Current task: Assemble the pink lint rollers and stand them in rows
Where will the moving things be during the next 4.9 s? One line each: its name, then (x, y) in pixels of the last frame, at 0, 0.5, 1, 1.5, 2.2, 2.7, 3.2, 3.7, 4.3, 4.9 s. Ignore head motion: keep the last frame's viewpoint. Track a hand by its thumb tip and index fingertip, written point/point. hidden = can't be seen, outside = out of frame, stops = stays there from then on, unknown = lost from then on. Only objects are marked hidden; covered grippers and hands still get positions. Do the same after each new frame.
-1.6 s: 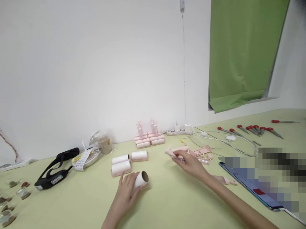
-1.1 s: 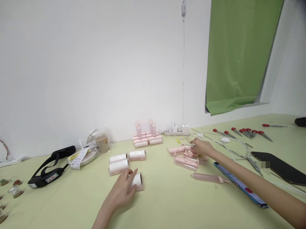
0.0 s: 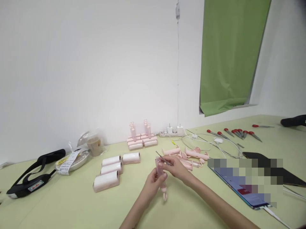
thin metal prying tool: (162, 157) (157, 177) (161, 169) (157, 173) (165, 171) hidden hidden hidden (150, 157) hidden
translucent pink handle tube: (161, 172) (143, 167) (150, 195) (155, 186) (142, 192) (190, 178) (189, 175) (193, 173) stops
pink loop end cap: (165, 194) (156, 175) (158, 175) (163, 179) (172, 183) hidden hidden hidden hidden hidden
white lint roll: hidden hidden hidden hidden hidden hidden hidden (150, 144) (154, 174) (140, 177)
pink roller frame: hidden hidden hidden hidden hidden hidden hidden (149, 140) (151, 168) (147, 177)
translucent pink handle tube: hidden hidden hidden hidden hidden hidden hidden (149, 132) (150, 154) (162, 171)
pink loop end cap: hidden hidden hidden hidden hidden hidden hidden (149, 126) (149, 143) (181, 168)
left hand: (165, 173)/(166, 170) (143, 166)/(146, 159) (157, 184)/(159, 184) (157, 187)/(160, 182) (145, 192)/(144, 196) (188, 178)/(192, 171) (185, 176)/(172, 153) (185, 169)/(168, 154) (150, 176)/(139, 162) (137, 165)/(145, 170)
right hand: (159, 162)/(158, 164) (156, 179)/(154, 181) (165, 176)/(159, 168) (161, 183)/(155, 171) (172, 175)/(162, 175) (189, 157)/(186, 148) (199, 154)/(193, 147) (152, 134)/(154, 133) (149, 156)/(152, 156) (165, 174)/(159, 167)

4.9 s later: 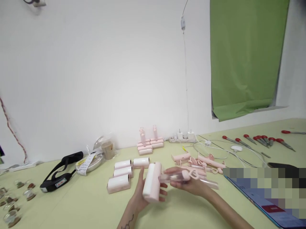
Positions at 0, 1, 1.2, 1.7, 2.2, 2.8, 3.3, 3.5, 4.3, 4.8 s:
thin metal prying tool: hidden (165, 180) (166, 183) (175, 187) (179, 190) (169, 177) (164, 176) (169, 164) (158, 160) (175, 149)
white lint roll: (149, 181) (156, 192) (160, 193) (159, 194) (166, 186) (155, 175) (151, 175) (150, 173) (142, 148) (159, 173)
translucent pink roller cover: hidden (152, 174) (152, 174) (152, 174) (152, 174) (152, 174) (152, 174) (152, 174) (152, 174) (162, 179)
pink roller frame: (157, 182) (163, 198) (167, 202) (166, 201) (174, 205) (176, 198) stops
translucent pink handle tube: (172, 177) (170, 189) (173, 193) (173, 196) hidden hidden (190, 201) stops
pink loop end cap: (190, 174) hidden hidden hidden hidden hidden hidden (211, 212) stops
left hand: (146, 169)/(154, 175) (162, 184)/(160, 180) (166, 186)/(163, 183) (165, 186)/(163, 183) (171, 183)/(165, 180) (158, 176)/(155, 173) (153, 177)/(151, 172) (152, 175)/(149, 170) (146, 149)/(136, 143) (160, 179)/(159, 168)
right hand: (174, 180)/(168, 173) (169, 182)/(163, 182) (171, 187)/(163, 177) (177, 189)/(167, 182) (179, 187)/(174, 182) (173, 180)/(165, 175) (169, 177)/(163, 176) (170, 164)/(168, 165) (158, 158)/(157, 158) (176, 148)/(172, 147)

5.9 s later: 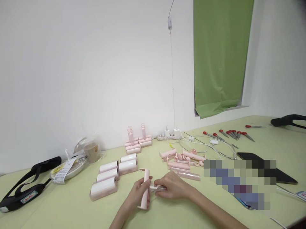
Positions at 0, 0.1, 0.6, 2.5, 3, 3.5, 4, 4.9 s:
thin metal prying tool: (159, 187) (161, 187) (167, 186) (189, 190) (166, 215) (163, 204) (157, 174) (175, 155)
pink roller frame: (145, 189) (147, 187) (152, 186) (161, 167) stops
translucent pink handle tube: (158, 188) (159, 187) (165, 186) (183, 185) (156, 208) (154, 197) (142, 192) (166, 186)
pink loop end cap: hidden hidden hidden hidden hidden (156, 178) (145, 170) hidden
left hand: (151, 178)/(153, 178) (153, 177)/(153, 175) (157, 176)/(157, 179) (145, 187)/(143, 172) unknown
right hand: (160, 191)/(161, 190) (160, 191)/(164, 192) (165, 191)/(171, 194) (184, 193)/(178, 182) (157, 214)/(150, 197) (160, 192)/(148, 188) (160, 171)/(162, 182) (176, 157)/(169, 150)

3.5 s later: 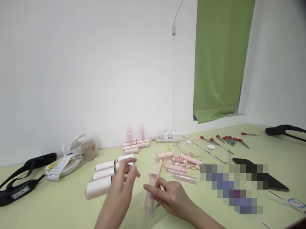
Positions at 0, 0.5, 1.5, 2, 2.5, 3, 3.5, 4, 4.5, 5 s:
thin metal prying tool: (159, 205) (154, 175) (172, 157) (148, 145) (132, 137) (146, 165) (169, 153) (160, 154) (151, 177) (175, 164)
translucent pink handle tube: (150, 198) (137, 193) (162, 188) (174, 181) hidden hidden hidden hidden hidden hidden
pink loop end cap: (153, 178) (142, 171) hidden hidden hidden hidden hidden hidden hidden hidden
white lint roll: (131, 151) (131, 151) (131, 151) (131, 151) (131, 151) (148, 189) (145, 161) (129, 189) (141, 193) (163, 174)
pink roller frame: (131, 148) (131, 148) (131, 148) (131, 148) (131, 148) (143, 183) (146, 155) (138, 189) (148, 200) (171, 186)
translucent pink handle tube: (130, 139) (130, 139) (130, 139) (130, 139) (129, 139) (141, 166) (161, 156) (152, 183) (157, 192) hidden
pink loop end cap: hidden hidden hidden (128, 130) (133, 140) (140, 156) (176, 157) (166, 178) hidden hidden
right hand: (156, 193)/(144, 188) (157, 172)/(158, 183) (173, 159)/(167, 153) (167, 149)/(167, 148) (129, 140)/(130, 139) (138, 168)/(142, 167) (161, 159)/(159, 155) (163, 158)/(159, 155) (158, 181)/(146, 171) (176, 171)/(168, 162)

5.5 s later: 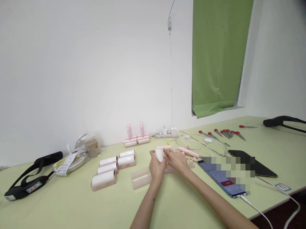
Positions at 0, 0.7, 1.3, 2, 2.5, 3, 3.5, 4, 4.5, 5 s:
thin metal prying tool: (161, 164) (142, 177) (145, 177) (145, 178) (148, 172) (151, 141) (146, 164) (145, 179) (159, 172) (175, 165)
white lint roll: (159, 156) (129, 179) (132, 181) (133, 181) (133, 181) (141, 165) (128, 147) (129, 158) (131, 162) (148, 180)
translucent pink roller cover: (141, 179) (141, 179) (141, 179) (141, 179) (141, 179) (141, 179) (141, 179) (143, 178) (144, 179) (148, 189)
pink roller frame: (165, 154) (165, 163) stops
small clear spray tube: hidden hidden hidden hidden hidden (145, 153) (138, 172) (148, 166) (159, 160) (169, 154)
left hand: (164, 155)/(158, 152) (133, 178)/(130, 172) (135, 181)/(131, 174) (136, 182)/(132, 173) (135, 183)/(132, 173) (142, 168)/(140, 157) (133, 146)/(127, 143) (130, 160)/(125, 155) (132, 163)/(127, 156) (148, 185)/(152, 173)
right hand: (167, 155)/(165, 153) (144, 175)/(141, 178) (147, 177)/(144, 179) (147, 177)/(145, 180) (151, 172)/(149, 175) (149, 145)/(148, 145) (142, 165)/(137, 166) (140, 183)/(141, 179) (142, 179)/(148, 183) (170, 158)/(175, 164)

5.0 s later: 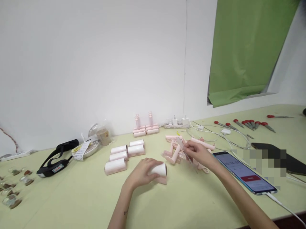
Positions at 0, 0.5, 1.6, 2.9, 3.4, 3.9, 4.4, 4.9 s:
thin metal prying tool: (188, 156) (197, 185) hidden hidden hidden hidden hidden hidden
white lint roll: (159, 170) (159, 167) (135, 155) stops
translucent pink roller cover: (161, 180) (161, 179) (131, 160) (138, 159) stops
pink roller frame: (176, 153) (176, 153) (176, 153) (160, 170) (156, 174) (179, 139) (193, 146) (193, 146)
translucent pink handle tube: (189, 162) (189, 162) (189, 162) (169, 170) (166, 173) (207, 141) (173, 168) (158, 174)
pink loop end cap: (203, 169) (203, 169) (203, 169) hidden hidden (206, 127) (170, 151) hidden
small clear spray tube: (182, 145) (182, 162) hidden (172, 183) (171, 186) (213, 148) (184, 182) (196, 160)
left hand: (159, 174)/(163, 163) (155, 173)/(162, 160) (149, 166)/(153, 156) (162, 169)/(159, 161) (162, 168)/(162, 166) (181, 143)/(179, 138) (171, 148)/(180, 157) (156, 158)/(158, 161)
right hand: (183, 149)/(188, 155) (183, 164)/(186, 171) (169, 130)/(169, 129) (171, 172)/(169, 168) (168, 180)/(167, 176) (205, 140)/(205, 136) (181, 163)/(172, 157) (190, 162)/(194, 165)

